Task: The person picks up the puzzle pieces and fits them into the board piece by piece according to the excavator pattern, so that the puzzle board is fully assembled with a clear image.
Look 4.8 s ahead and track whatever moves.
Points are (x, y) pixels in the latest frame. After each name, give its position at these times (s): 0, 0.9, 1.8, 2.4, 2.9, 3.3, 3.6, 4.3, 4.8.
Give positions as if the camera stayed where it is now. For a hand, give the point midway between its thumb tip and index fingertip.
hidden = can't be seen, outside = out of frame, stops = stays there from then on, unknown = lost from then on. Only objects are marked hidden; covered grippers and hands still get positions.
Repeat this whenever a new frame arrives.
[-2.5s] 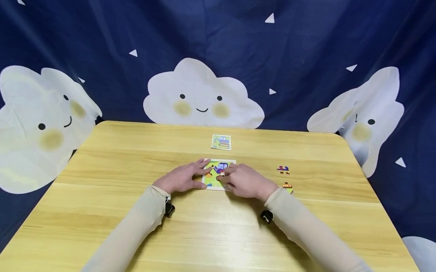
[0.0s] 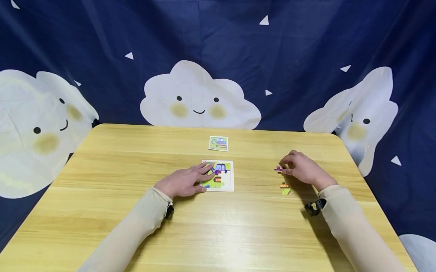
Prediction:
purple and red puzzle piece: (280, 169) (279, 169) (229, 172) (223, 172) (223, 172) (223, 173) stops
right hand: (281, 168) (283, 169) (233, 170) (227, 172) (225, 173) (226, 172) (229, 173) stops

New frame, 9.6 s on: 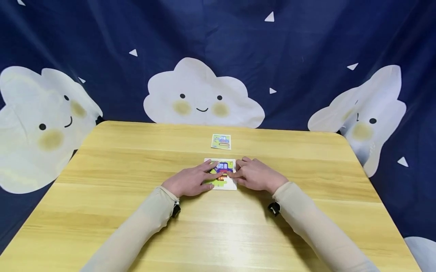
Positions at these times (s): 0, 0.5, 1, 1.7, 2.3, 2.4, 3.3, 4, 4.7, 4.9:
green and orange puzzle piece: hidden hidden hidden hidden hidden hidden (288, 188) (282, 190) (245, 178) (236, 179)
right hand: (230, 179) (233, 177) (232, 179) (232, 180) (235, 179) (237, 179) (287, 190) (284, 187) (247, 176) (239, 176)

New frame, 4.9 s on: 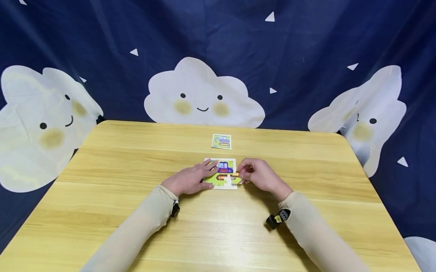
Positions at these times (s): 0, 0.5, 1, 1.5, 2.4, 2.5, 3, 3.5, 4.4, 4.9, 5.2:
right hand: (239, 175) (232, 176) (231, 177) (230, 179) (230, 181) (231, 183) (231, 185) (231, 188) stops

